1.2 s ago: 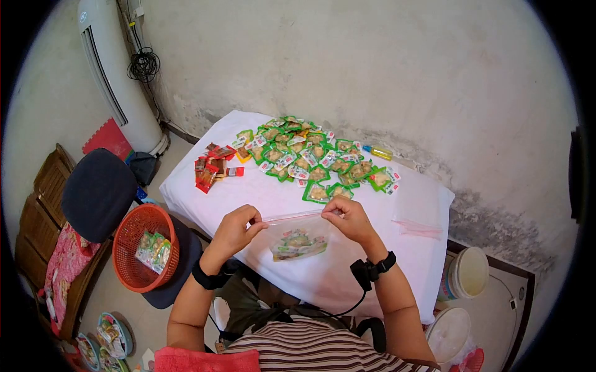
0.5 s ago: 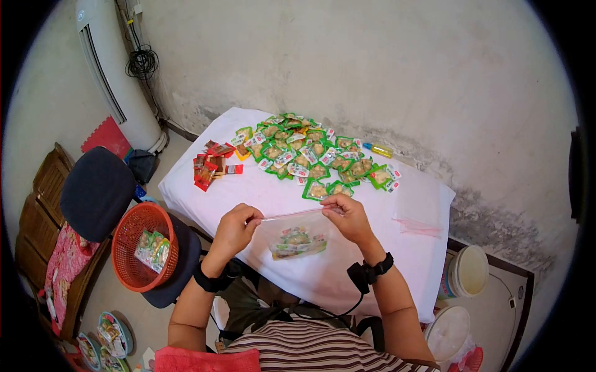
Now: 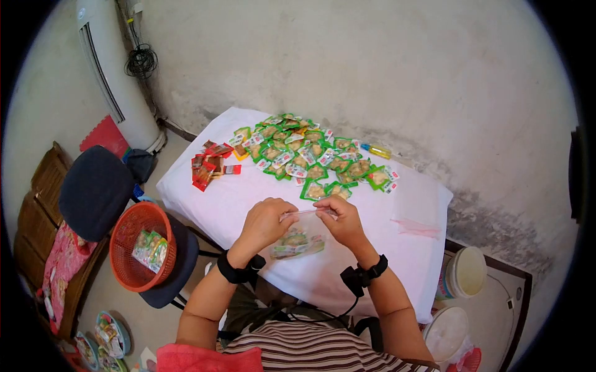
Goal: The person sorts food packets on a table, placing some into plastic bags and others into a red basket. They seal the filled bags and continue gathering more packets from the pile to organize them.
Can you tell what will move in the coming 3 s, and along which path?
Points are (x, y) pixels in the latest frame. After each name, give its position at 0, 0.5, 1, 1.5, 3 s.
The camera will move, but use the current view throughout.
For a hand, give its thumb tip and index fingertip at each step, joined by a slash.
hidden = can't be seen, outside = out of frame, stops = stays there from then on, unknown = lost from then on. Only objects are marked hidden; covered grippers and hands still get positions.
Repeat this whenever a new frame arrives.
left hand: (295, 217)/(293, 211) (297, 215)/(295, 216) (296, 217)/(293, 216) (304, 219)/(300, 216) (263, 240)/(266, 242)
right hand: (318, 212)/(316, 203) (317, 214)/(318, 211) (319, 214)/(319, 212) (318, 213)/(319, 213) (318, 230)/(319, 234)

